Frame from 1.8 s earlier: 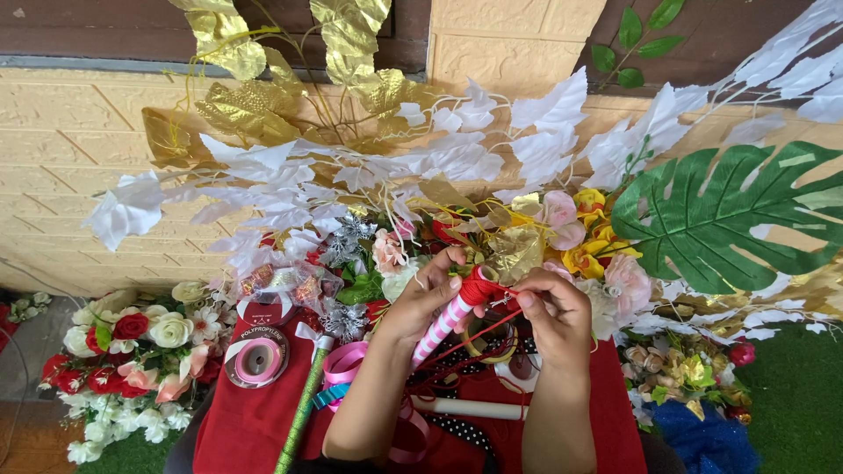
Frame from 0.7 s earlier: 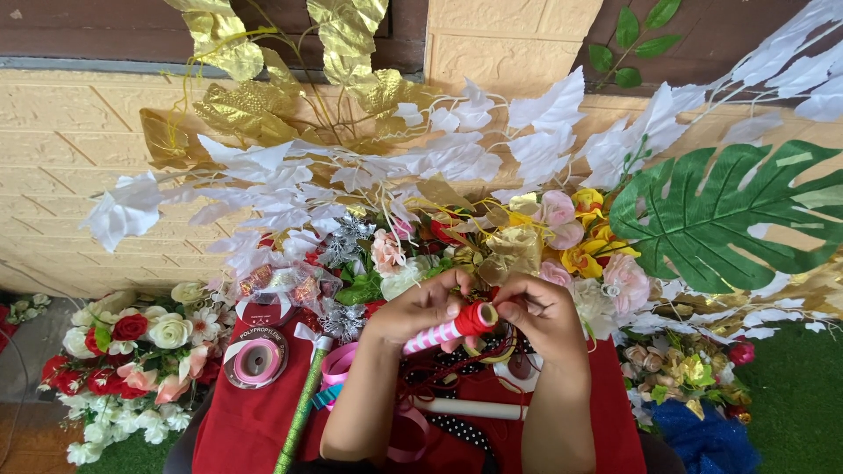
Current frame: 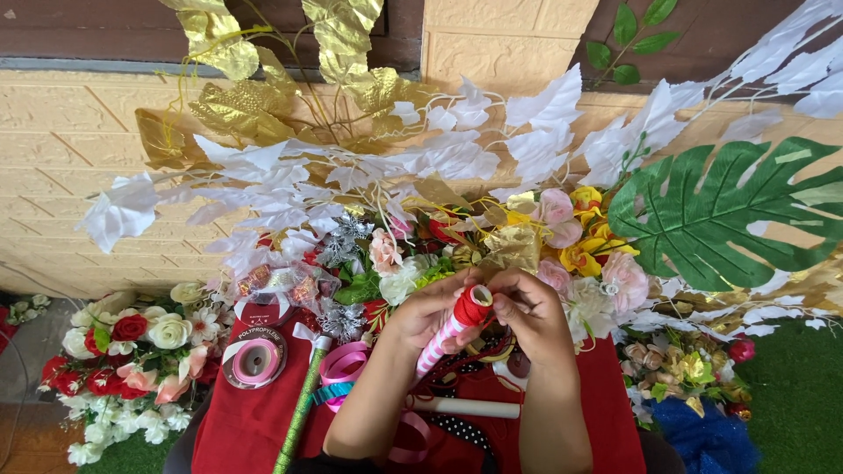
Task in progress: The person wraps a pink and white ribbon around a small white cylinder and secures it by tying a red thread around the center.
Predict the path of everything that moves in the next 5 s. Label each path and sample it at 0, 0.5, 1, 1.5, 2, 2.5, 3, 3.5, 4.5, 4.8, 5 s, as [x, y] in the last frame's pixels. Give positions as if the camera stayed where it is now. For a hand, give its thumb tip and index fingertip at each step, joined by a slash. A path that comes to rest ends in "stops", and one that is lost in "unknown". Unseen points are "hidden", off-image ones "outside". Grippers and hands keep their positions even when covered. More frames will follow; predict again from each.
pink and white striped tube: [445, 337] [445, 339] [447, 339] [433, 346] [431, 344] [428, 346] stops
red thread: [468, 312] [468, 311] [466, 323] [438, 331] [446, 320] [445, 323] [439, 323] [438, 322] [443, 321] [439, 322] [437, 318]
left hand: [462, 292]/[469, 282] [465, 293]/[480, 284] [463, 304]/[468, 297] [441, 308]/[468, 293] [439, 324]/[438, 309] [442, 314]/[434, 299] [434, 315]/[432, 307] [432, 316]/[429, 306] [431, 320]/[434, 312] [429, 308]/[428, 302] [428, 303]/[429, 299]
right hand: [491, 295]/[483, 287] [491, 292]/[482, 269] [496, 305]/[476, 310] [464, 317]/[444, 321] [461, 302]/[442, 301] [454, 311]/[444, 305] [448, 310]/[432, 306] [447, 311]/[437, 295] [439, 319]/[434, 308] [448, 312]/[433, 304] [453, 309]/[436, 300]

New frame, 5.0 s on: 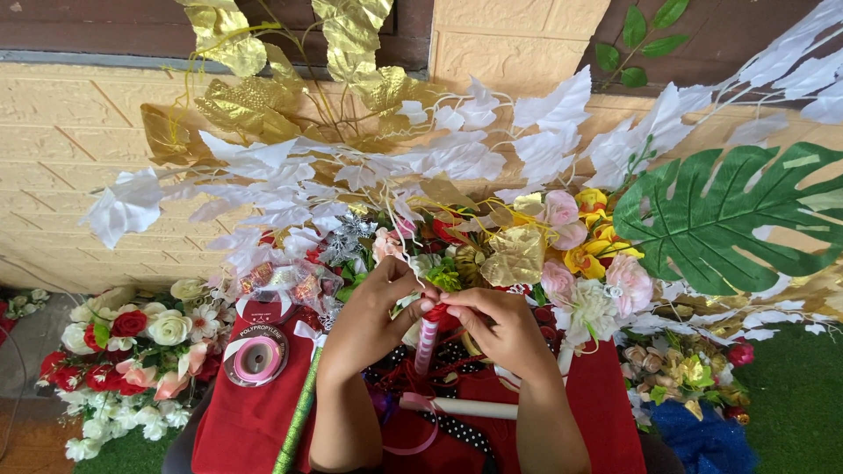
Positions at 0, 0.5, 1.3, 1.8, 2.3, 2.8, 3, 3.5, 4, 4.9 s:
pink and white striped tube: [427, 341] [425, 342] [419, 340] [419, 339] [418, 339] [417, 337] [418, 337] [413, 337] [410, 338] [410, 344]
red thread: [440, 315] [436, 314] [429, 310] [428, 308] [429, 307] [428, 301] [427, 302] [421, 305] [421, 309] [422, 316]
left hand: [431, 299]/[432, 295] [432, 307]/[429, 302] [423, 309]/[418, 301] [418, 302]/[420, 297] [425, 308]/[419, 295] [419, 296]/[420, 287] [413, 295]/[418, 289] [414, 292]/[418, 292] [423, 294]/[411, 294] [423, 316]/[411, 313]
right hand: [456, 306]/[439, 297] [450, 309]/[431, 302] [443, 306]/[437, 300] [440, 308]/[435, 303] [440, 305]/[432, 300] [434, 305]/[430, 301] [434, 307]/[429, 301] [431, 309]/[426, 303] stops

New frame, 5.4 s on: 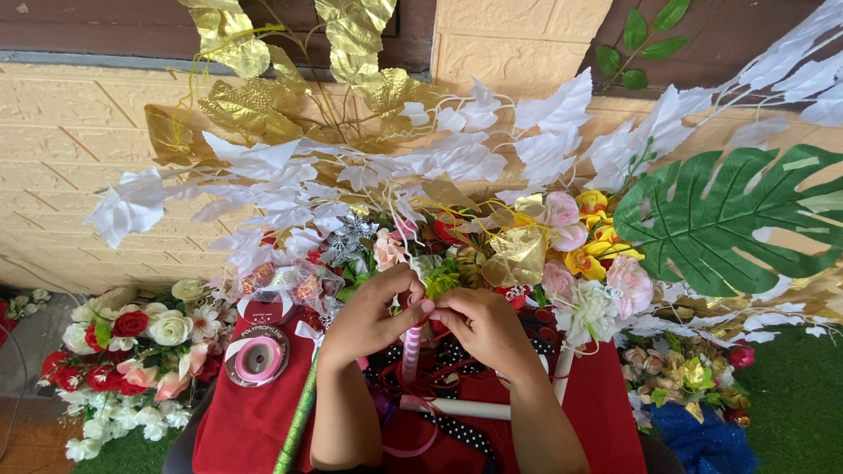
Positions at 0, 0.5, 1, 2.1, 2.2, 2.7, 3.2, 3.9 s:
left hand: [432, 308]/[416, 311] [429, 304]/[418, 305] [422, 302]/[420, 301] [416, 303]/[415, 304] [415, 303]/[411, 304] [410, 298]/[421, 299] [416, 303]/[419, 309] [415, 302]/[421, 292]

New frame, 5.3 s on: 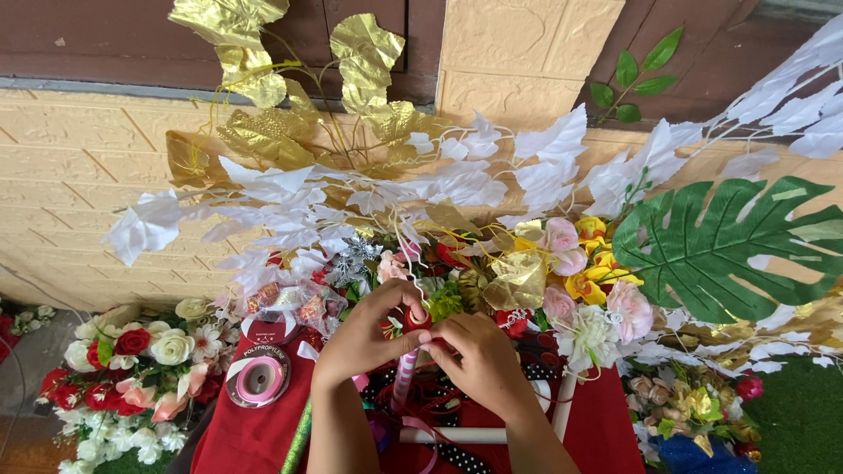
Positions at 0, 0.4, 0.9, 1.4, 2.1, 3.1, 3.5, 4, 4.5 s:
red thread: [419, 325] [422, 329] [421, 334] [424, 335] [431, 342] [426, 351] stops
left hand: [433, 336]/[422, 321] [426, 323]/[424, 322] [418, 327]/[418, 326] [423, 329]/[427, 324] [428, 335]/[434, 335] [423, 345]/[422, 345] [413, 352]/[419, 350] [422, 357]/[421, 344] [423, 359]/[413, 352]
right hand: [427, 344]/[433, 341] [421, 347]/[429, 342] [424, 351]/[430, 346] [432, 348]/[432, 342] [443, 341]/[448, 329] [438, 344]/[434, 335] [432, 351]/[430, 341] [434, 348]/[426, 332] [424, 352]/[422, 340]

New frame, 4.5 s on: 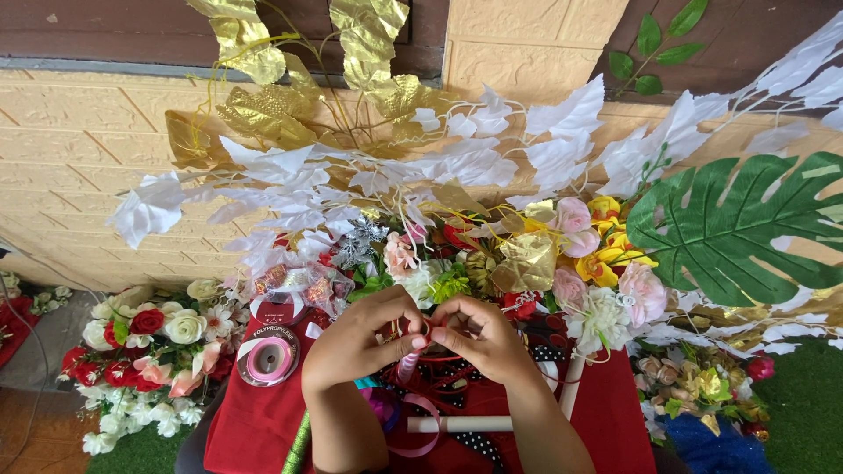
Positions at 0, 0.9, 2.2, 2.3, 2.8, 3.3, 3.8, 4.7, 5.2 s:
pink and white striped tube: [410, 358] [406, 356] [400, 346] [399, 346] [400, 348] [398, 345] [396, 346] [402, 351] [403, 346]
red thread: [428, 333] [425, 325] [413, 313] [413, 316] [412, 320] [410, 322] [414, 315] [410, 328] [411, 321]
left hand: [429, 340]/[419, 333] [425, 334]/[417, 320] [413, 323]/[404, 310] [413, 321]/[404, 310] [409, 323]/[407, 313] [400, 312]/[415, 305] [414, 315]/[417, 291] [401, 331]/[407, 301] [400, 315]/[413, 306]
right hand: [430, 333]/[428, 321] [426, 331]/[428, 327] [423, 313]/[423, 311] [422, 313]/[420, 311] [421, 313]/[421, 313] [415, 325]/[413, 323] [426, 321]/[420, 316] [418, 326]/[410, 320] [425, 323]/[419, 316]

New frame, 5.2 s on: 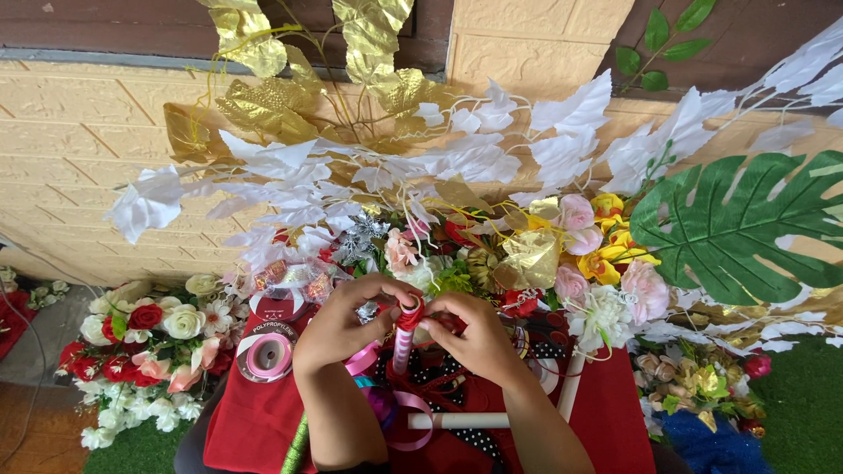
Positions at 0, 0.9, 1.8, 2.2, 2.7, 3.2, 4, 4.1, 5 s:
left hand: [401, 312]/[413, 302] [406, 316]/[412, 307] [413, 325]/[404, 313] [413, 328]/[407, 319] [417, 332]/[414, 324] [432, 325]/[419, 319] [408, 328]/[423, 317] [411, 326]/[425, 315] [419, 330]/[428, 308]
right hand: [425, 319]/[419, 313] [419, 320]/[416, 316] [417, 322]/[417, 317] [431, 316]/[429, 315] [432, 310]/[432, 308] [437, 307]/[440, 301] [435, 309]/[439, 301] [436, 307]/[440, 300] [442, 298]/[440, 297]

